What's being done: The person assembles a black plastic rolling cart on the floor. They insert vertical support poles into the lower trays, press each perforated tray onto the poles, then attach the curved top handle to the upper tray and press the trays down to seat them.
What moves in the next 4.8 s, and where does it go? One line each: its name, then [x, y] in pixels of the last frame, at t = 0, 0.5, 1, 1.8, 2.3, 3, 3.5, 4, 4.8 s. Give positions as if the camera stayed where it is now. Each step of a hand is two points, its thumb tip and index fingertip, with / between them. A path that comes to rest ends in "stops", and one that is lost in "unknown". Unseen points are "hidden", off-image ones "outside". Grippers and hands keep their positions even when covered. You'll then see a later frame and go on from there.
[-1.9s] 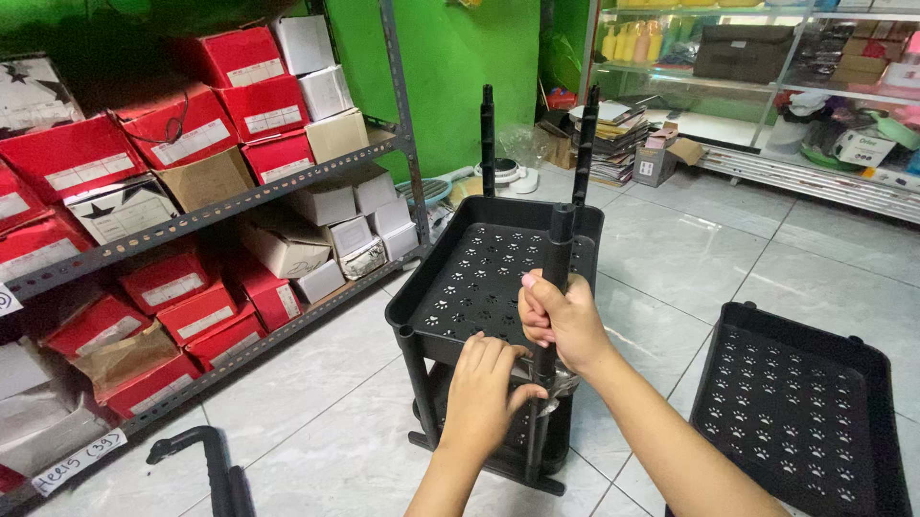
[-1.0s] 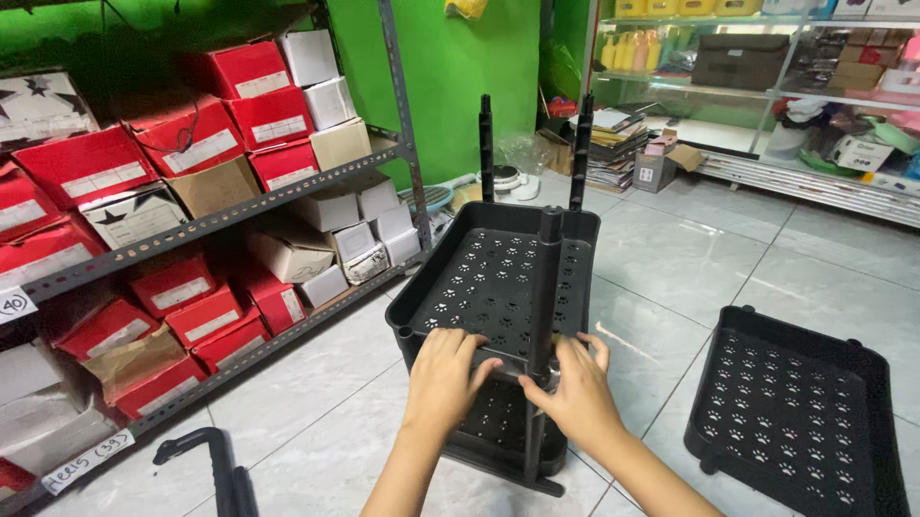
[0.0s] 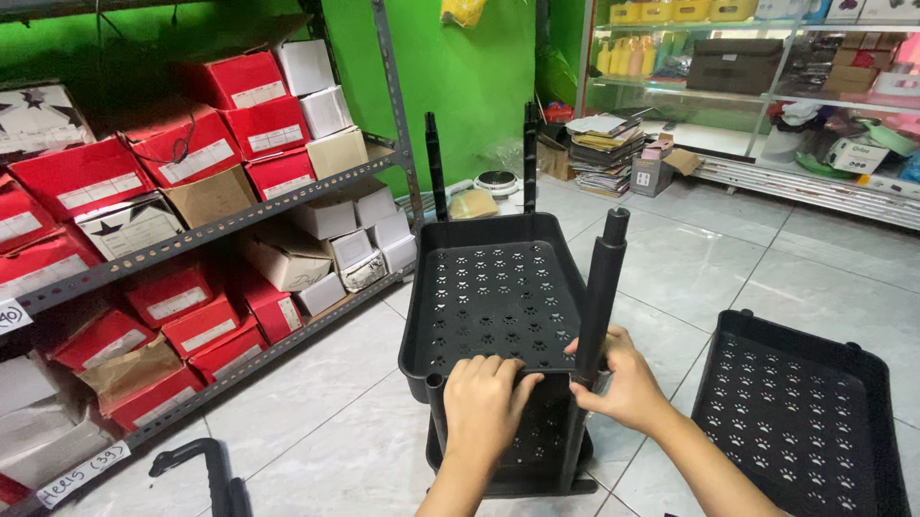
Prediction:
black plastic cart frame with trays: [497, 330] [504, 329] [502, 330] [516, 326] [519, 326] [540, 314] stops
black support pole: [240, 501] [240, 501] [240, 501] [240, 501] [240, 501] [240, 501] [240, 501] [240, 501] outside
left hand: [538, 376]/[519, 369] [472, 395]/[444, 352] [452, 406]/[429, 375] [510, 408]/[479, 379] [517, 406]/[488, 377] [349, 459]/[325, 420] outside outside outside
right hand: [574, 390]/[572, 351] [548, 403]/[569, 370] [480, 390]/[480, 369] [529, 383]/[532, 368] [537, 380]/[534, 365] [358, 430]/[350, 399] [266, 515]/[271, 480] outside/[282, 511] outside/[288, 498]

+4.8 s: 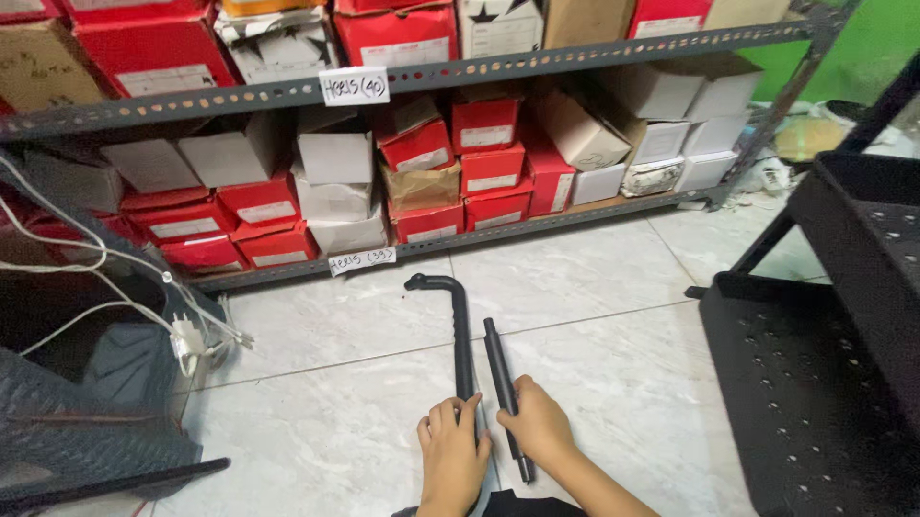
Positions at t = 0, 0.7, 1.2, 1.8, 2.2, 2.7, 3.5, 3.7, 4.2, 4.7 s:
black plastic cart frame with trays: [855, 345] [855, 345] [855, 345] [830, 346] [829, 346] [823, 347] [834, 351] stops
black support pole: [507, 399] outside hidden outside hidden hidden hidden hidden hidden hidden
left hand: [487, 437]/[476, 395] [784, 496]/[802, 430] outside outside outside outside outside outside outside outside
right hand: [500, 413]/[518, 389] [819, 449]/[846, 393] outside outside outside outside outside outside outside outside

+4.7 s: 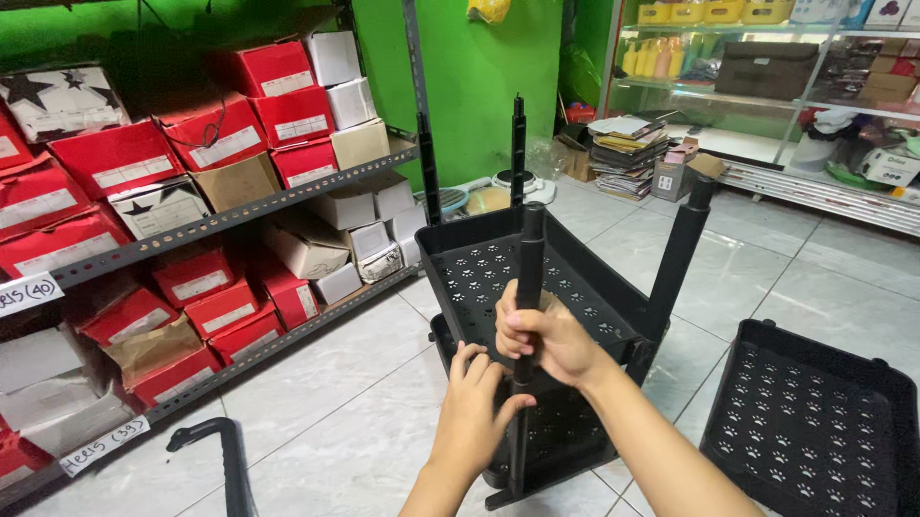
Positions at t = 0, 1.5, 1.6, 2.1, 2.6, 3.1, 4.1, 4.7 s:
right hand: [511, 318]/[522, 321] [517, 332]/[525, 330] [521, 331]/[527, 332] [527, 337]/[542, 346] [498, 313]/[507, 332] [500, 336]/[529, 347] [506, 312]/[517, 337] [505, 344]/[528, 349]

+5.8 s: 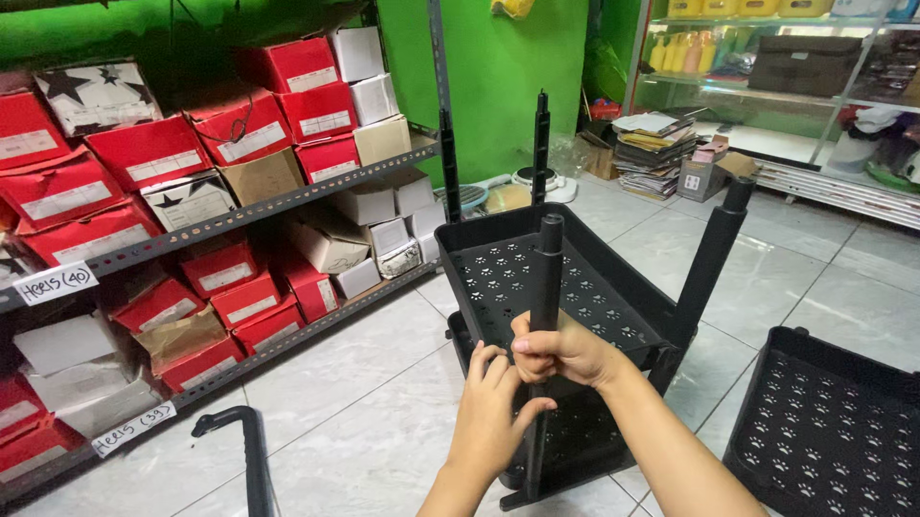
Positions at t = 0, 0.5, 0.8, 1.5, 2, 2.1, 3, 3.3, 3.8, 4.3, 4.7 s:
black support pole: [545, 302] [552, 300] [551, 300] [538, 302] [544, 303] [547, 301] [544, 309] [569, 297] stops
left hand: [556, 407]/[531, 373] [551, 407]/[524, 373] [546, 408]/[524, 376] [554, 407]/[524, 381] [551, 408]/[520, 381] [552, 405]/[521, 379] [546, 407]/[520, 368] [588, 433]/[576, 401] [804, 495]/[808, 451] outside/[865, 506] outside
right hand: [518, 343]/[544, 346] [519, 318]/[529, 338] [517, 313]/[531, 343] [531, 313]/[554, 325] [522, 299]/[540, 324] [523, 295]/[539, 320] [510, 305]/[521, 318] [591, 363]/[603, 325] [813, 466]/[831, 432] outside outside

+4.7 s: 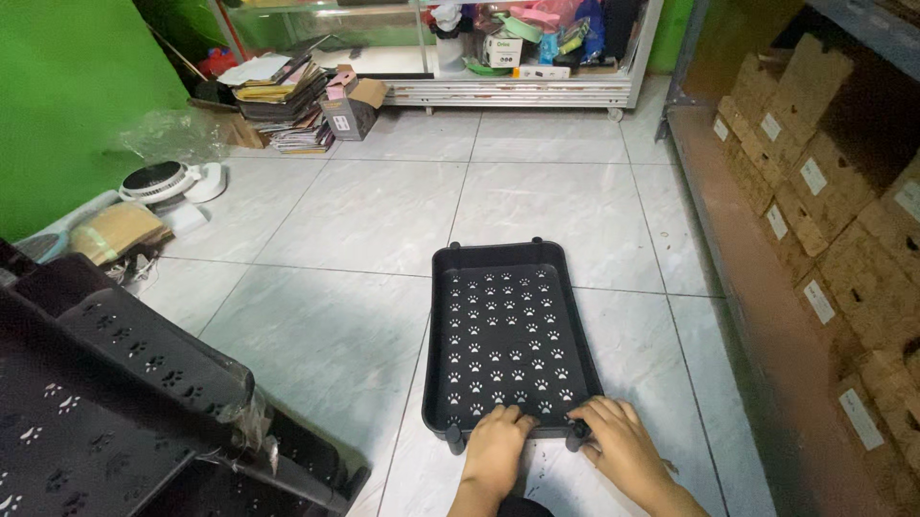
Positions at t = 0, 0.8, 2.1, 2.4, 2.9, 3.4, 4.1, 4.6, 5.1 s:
black paw-print perforated tray: [507, 340] [486, 294] outside outside outside outside outside outside outside
left hand: [517, 437]/[532, 423] [495, 412]/[512, 391] [110, 363]/[116, 268] outside unknown
right hand: [585, 449]/[571, 412] [565, 426]/[563, 384] [417, 337]/[411, 237] [278, 351]/[225, 239] [40, 389]/outside outside outside outside outside

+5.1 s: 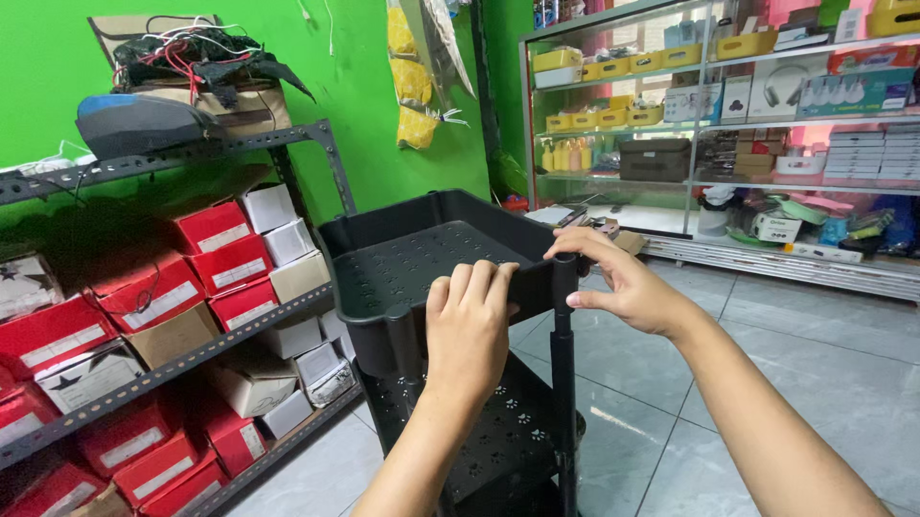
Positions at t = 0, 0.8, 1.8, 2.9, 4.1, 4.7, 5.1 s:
black plastic cart frame with trays: [484, 442] [484, 442] [484, 442] [441, 454] [444, 466] [439, 466] [424, 460]
black support pole: [426, 418] [426, 418] [426, 418] [426, 418] [420, 449] stops
black paw-print perforated tray: [438, 270] [441, 274] [445, 271] [428, 272] [422, 276] stops
left hand: [511, 302]/[512, 265] [515, 311]/[515, 270] [515, 311]/[517, 271] [403, 347]/[386, 294] [401, 341]/[390, 311] [396, 358]/[385, 327] [399, 359]/[388, 329]
right hand: [571, 308]/[552, 260] [568, 316]/[549, 266] [573, 322]/[573, 267] [435, 332]/[434, 296] [419, 407]/[447, 346] [417, 407]/[448, 335] [447, 364]/[450, 320]

